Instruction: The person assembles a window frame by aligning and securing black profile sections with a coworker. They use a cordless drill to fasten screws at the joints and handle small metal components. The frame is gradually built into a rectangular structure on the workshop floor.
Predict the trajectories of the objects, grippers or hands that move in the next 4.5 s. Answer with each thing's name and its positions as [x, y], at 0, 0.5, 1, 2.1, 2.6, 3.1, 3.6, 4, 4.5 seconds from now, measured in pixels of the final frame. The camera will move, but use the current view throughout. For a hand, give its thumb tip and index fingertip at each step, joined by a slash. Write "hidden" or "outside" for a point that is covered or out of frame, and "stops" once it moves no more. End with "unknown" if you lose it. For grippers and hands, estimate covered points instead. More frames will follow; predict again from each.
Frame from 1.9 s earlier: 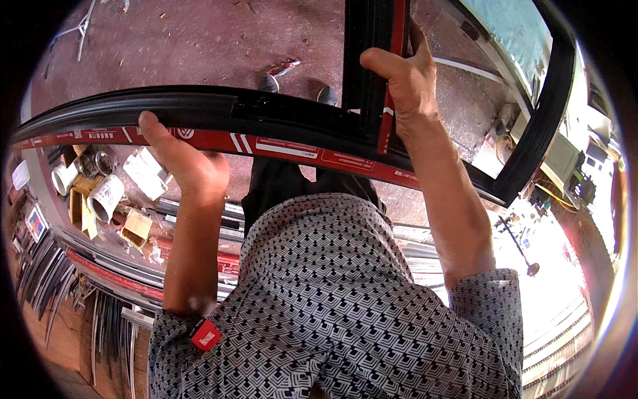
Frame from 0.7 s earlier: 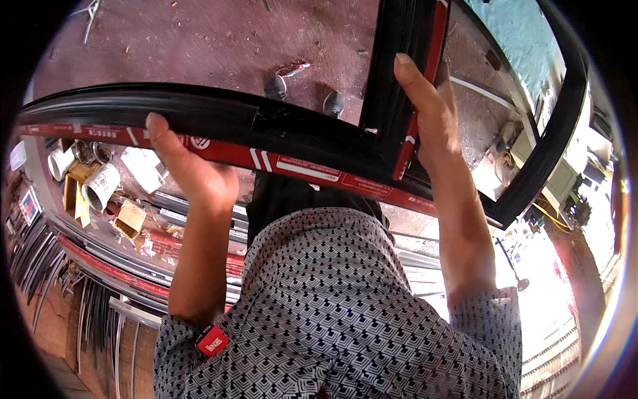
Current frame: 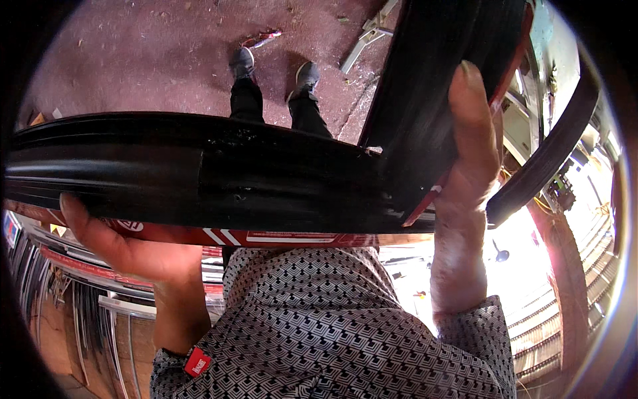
short black profile bar with red tape: [444, 65] [436, 63] [528, 87] [591, 135] [589, 104] [589, 98] [595, 111] hidden hidden
left hand: [106, 215]/[75, 181] [71, 195]/[87, 148] [74, 168]/[96, 122] [421, 226]/[396, 223] [418, 234]/[400, 232] [421, 203]/[420, 197] [427, 204]/[433, 176] [458, 257]/[472, 225] [466, 241]/[482, 201]
right hand: [469, 82]/[446, 46] [441, 82]/[429, 49] [552, 134]/[527, 68] [607, 170]/[552, 129] [598, 138]/[542, 119] [599, 152]/[544, 117] [606, 155]/[600, 115] unknown

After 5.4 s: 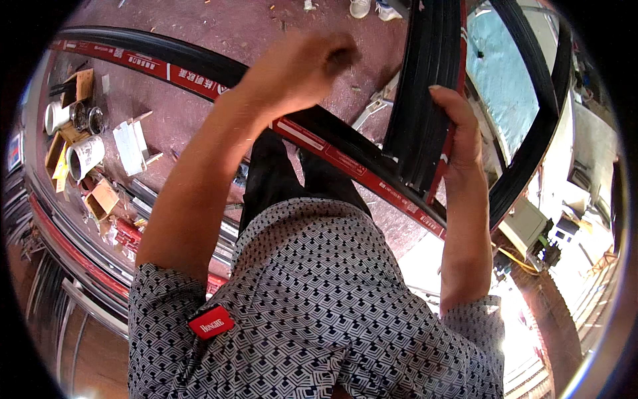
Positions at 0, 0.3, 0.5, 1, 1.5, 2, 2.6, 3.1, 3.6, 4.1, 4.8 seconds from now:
short black profile bar with red tape: [434, 55] [422, 73] [412, 75] [424, 89] [421, 85] [436, 87] [437, 86] [430, 90] [430, 91] [436, 90] [435, 88]
left hand: [350, 63]/[346, 54] [247, 47]/[248, 33] [177, 76]/[174, 62] [174, 79]/[179, 78] [194, 64]/[196, 59] [197, 62]/[200, 61] [195, 61]/[200, 60] [199, 60]/[200, 61] [199, 60]/[200, 64] [203, 61]/[203, 64] [210, 62]/[214, 61]
right hand: [438, 91]/[423, 86] [414, 97]/[414, 80] [406, 93]/[411, 76] [417, 106]/[427, 86] [412, 101]/[423, 84] [425, 108]/[431, 92] [427, 107]/[433, 90] [422, 103]/[429, 88] [421, 104]/[427, 89] [487, 114]/[465, 102] [468, 106]/[443, 96]

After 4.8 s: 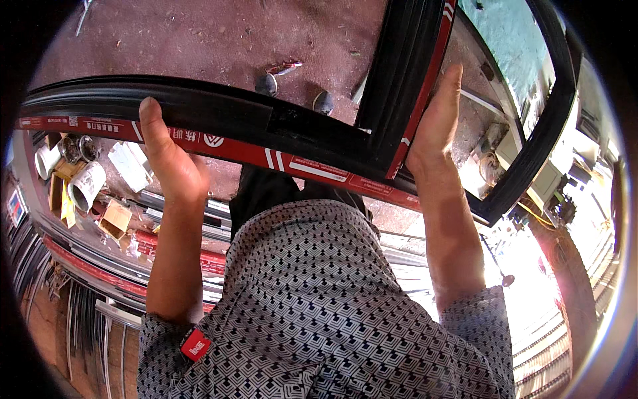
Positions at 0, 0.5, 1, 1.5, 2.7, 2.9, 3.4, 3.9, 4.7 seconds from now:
short black profile bar with red tape: [415, 50] [410, 39] [404, 39] [405, 30] [344, 26] [342, 26] outside stops
left hand: [146, 104]/[158, 91] [149, 103]/[161, 91] [153, 103]/[167, 87] [162, 102]/[172, 87] [164, 102]/[177, 82] [161, 102]/[174, 83] [150, 104]/[161, 86] [127, 112]/[140, 95] [142, 106]/[94, 122]
right hand: [457, 68]/[426, 57] [448, 56]/[401, 40] [448, 62]/[414, 51] [464, 64]/[431, 55] [400, 4]/[342, 1] outside [289, 97]/[344, 37] [316, 184]/[327, 130] [283, 173]/[286, 125]

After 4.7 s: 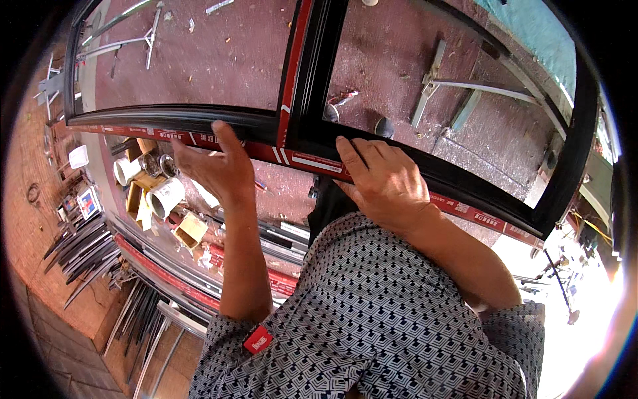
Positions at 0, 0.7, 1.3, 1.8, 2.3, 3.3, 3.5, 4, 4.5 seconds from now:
left hand: [223, 123]/[181, 132] [288, 114]/[268, 118] [305, 106]/[283, 107] [328, 95]/[309, 92] [278, 195]/[268, 191] [311, 209]/[312, 212] [308, 210]/[314, 209] [274, 193]/[275, 191] [206, 209]/[207, 206]
right hand: [346, 183]/[345, 139] [331, 177]/[328, 137] [335, 169]/[335, 114] unknown

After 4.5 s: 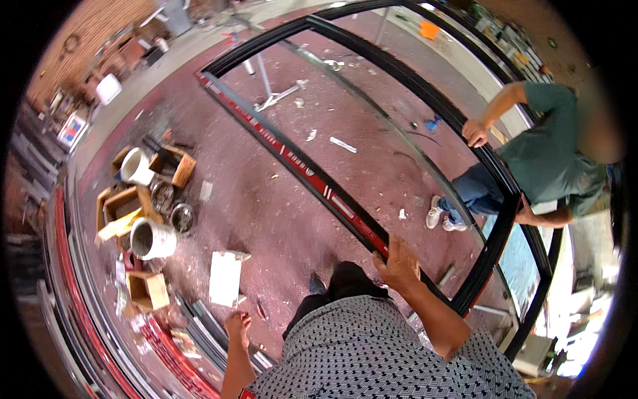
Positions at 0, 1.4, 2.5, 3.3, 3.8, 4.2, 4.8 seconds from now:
left hand: [241, 314]/[242, 312] [143, 189]/[143, 191] [159, 77]/[159, 82] [166, 49]/[164, 51] [211, 20]/[209, 22] [252, 5]/[251, 6] [295, 19]/[293, 19]
right hand: [376, 255]/[393, 231] [237, 74]/[253, 78] [253, 82]/[263, 82] [249, 43]/[247, 56] [240, 52]/[235, 61] [231, 46]/[224, 51] [216, 48]/[203, 54]

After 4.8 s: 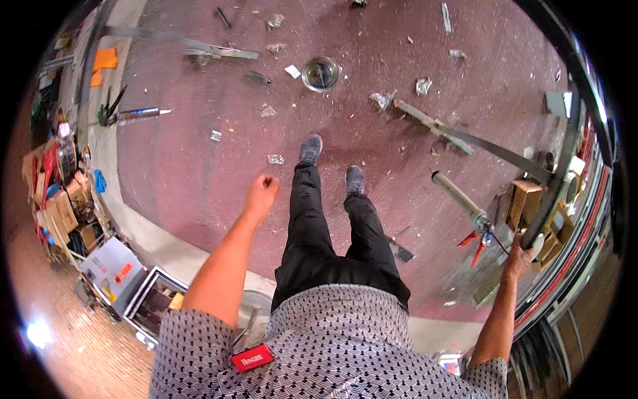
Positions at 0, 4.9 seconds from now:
left hand: [276, 179]/[276, 186] [383, 90]/[388, 94]

